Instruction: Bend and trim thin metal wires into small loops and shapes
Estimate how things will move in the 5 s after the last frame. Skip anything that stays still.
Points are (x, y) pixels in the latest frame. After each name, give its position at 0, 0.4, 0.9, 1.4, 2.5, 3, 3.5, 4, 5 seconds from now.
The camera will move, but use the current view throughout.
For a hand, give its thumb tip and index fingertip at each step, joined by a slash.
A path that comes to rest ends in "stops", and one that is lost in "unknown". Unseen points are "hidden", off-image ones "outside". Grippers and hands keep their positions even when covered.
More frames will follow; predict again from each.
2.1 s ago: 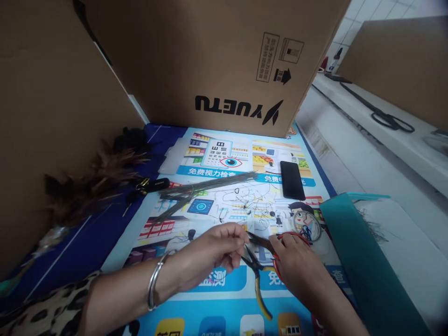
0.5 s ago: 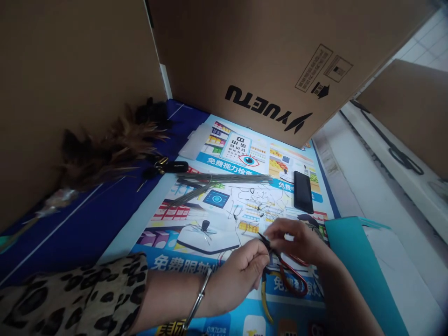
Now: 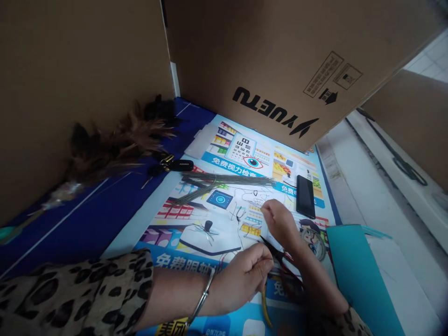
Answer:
thin metal wire: (263, 271) (267, 252) (269, 250) (271, 244) (275, 252) (286, 267) (263, 249) (262, 252) (264, 248)
left hand: (275, 259)/(270, 269) (269, 245)/(270, 261) (270, 241)/(273, 253) (269, 235)/(271, 243) (275, 256)/(273, 265) (282, 272)/(277, 278) (268, 232)/(267, 240) (270, 234)/(270, 244) (266, 229)/(267, 241)
right hand: (265, 208)/(264, 212) (290, 212)/(286, 216) (297, 223)/(293, 226) (284, 243)/(284, 243) (286, 241)/(276, 241) (303, 237)/(294, 239) (330, 252)/(331, 238) (268, 282)/(259, 268) (283, 260)/(278, 263)

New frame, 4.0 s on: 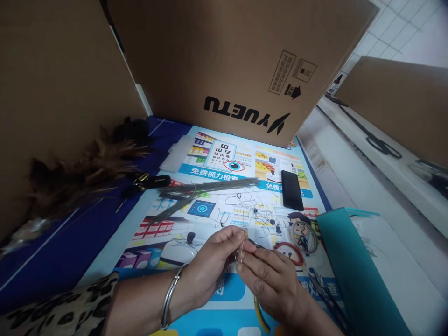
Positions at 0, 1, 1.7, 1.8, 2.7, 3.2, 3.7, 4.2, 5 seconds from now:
thin metal wire: (239, 252) (242, 247) (247, 271) (247, 269) (247, 283) (249, 284) (251, 282) (250, 282) (250, 279)
left hand: (244, 232)/(246, 243) (240, 228)/(244, 239) (251, 255)/(251, 269) (251, 255)/(250, 272) (262, 272)/(256, 283) (261, 274)/(257, 282) (259, 269)/(255, 281) (259, 271)/(255, 281) (257, 266)/(254, 279)
right hand: (251, 282)/(236, 269) (264, 256)/(259, 261) (268, 234)/(268, 242) (270, 232)/(271, 241) (261, 217)/(262, 214) (253, 208)/(252, 203) (257, 202)/(256, 199) stops

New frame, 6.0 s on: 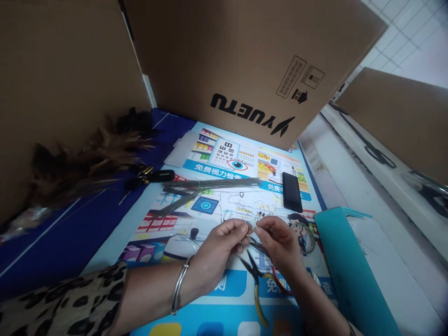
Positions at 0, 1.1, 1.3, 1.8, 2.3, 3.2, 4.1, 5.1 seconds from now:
thin metal wire: (249, 233) (257, 242) (258, 242) (260, 249) (257, 250) (250, 248) (247, 244) (245, 246)
left hand: (247, 226)/(249, 233) (256, 243)/(253, 251) (256, 243)/(253, 253) (258, 252)/(256, 263) (256, 248)/(248, 261) (250, 240)/(250, 247) (251, 229)/(252, 230) (254, 242)/(250, 245)
right hand: (258, 231)/(258, 227) (263, 235)/(262, 241) (264, 239)/(260, 237) (266, 245)/(261, 247) (265, 250)/(266, 256) (265, 242)/(266, 251) (258, 238)/(256, 248) (249, 258)/(246, 263)

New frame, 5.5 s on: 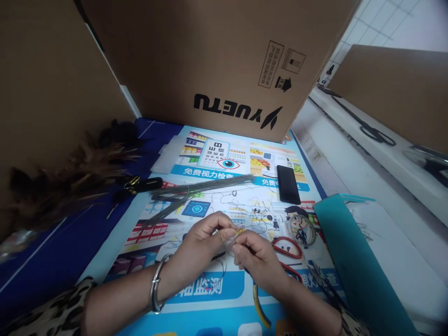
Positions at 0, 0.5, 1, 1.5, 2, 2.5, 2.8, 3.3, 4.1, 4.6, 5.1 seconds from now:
left hand: (234, 230)/(233, 234) (234, 227)/(231, 234) (233, 231)/(231, 237) (231, 219)/(229, 225) (233, 221)/(232, 227) (232, 221)/(230, 228) (232, 220)/(230, 228) (233, 221)/(231, 227) (236, 224)/(236, 228) (238, 226)/(237, 229) unknown
right hand: (236, 248)/(236, 256) (236, 251)/(235, 254) (234, 257)/(230, 261) (272, 224)/(273, 225) (275, 225)/(276, 228) (266, 218)/(267, 218) (268, 218)/(269, 221) (281, 213)/(278, 211) (272, 214)/(271, 218) (275, 226)/(272, 233) (259, 222)/(258, 222)

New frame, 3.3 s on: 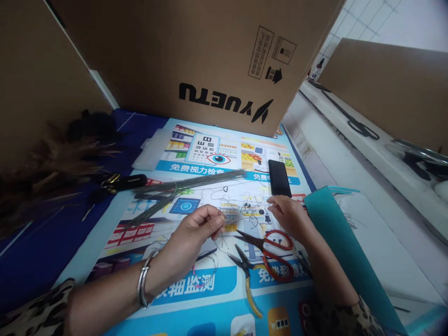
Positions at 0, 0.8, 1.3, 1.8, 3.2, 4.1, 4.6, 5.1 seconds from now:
right hand: (273, 207)/(269, 205) (263, 208)/(263, 212) (267, 220)/(264, 227) (250, 217)/(249, 216) (238, 234)/(228, 229) (232, 233)/(231, 240) (227, 240)/(226, 248) (229, 241)/(225, 257)

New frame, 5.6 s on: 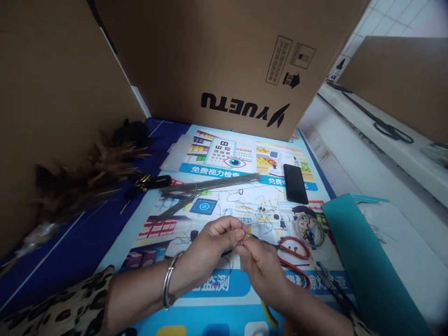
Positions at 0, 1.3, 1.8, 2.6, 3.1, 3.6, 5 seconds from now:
thin metal wire: (238, 246) (232, 235) (231, 234) (232, 231) (239, 260) (249, 265) (244, 256)
left hand: (245, 231)/(244, 235) (234, 211)/(235, 213) (233, 211)/(235, 214) (230, 204)/(232, 205) (238, 227)/(241, 228) (250, 248)/(254, 255) (247, 245)/(253, 249)
right hand: (240, 248)/(242, 263) (273, 226)/(271, 221) (285, 208)/(275, 207) (294, 206)/(286, 215) (429, 208)/(405, 199) outside (284, 199)/(283, 200)

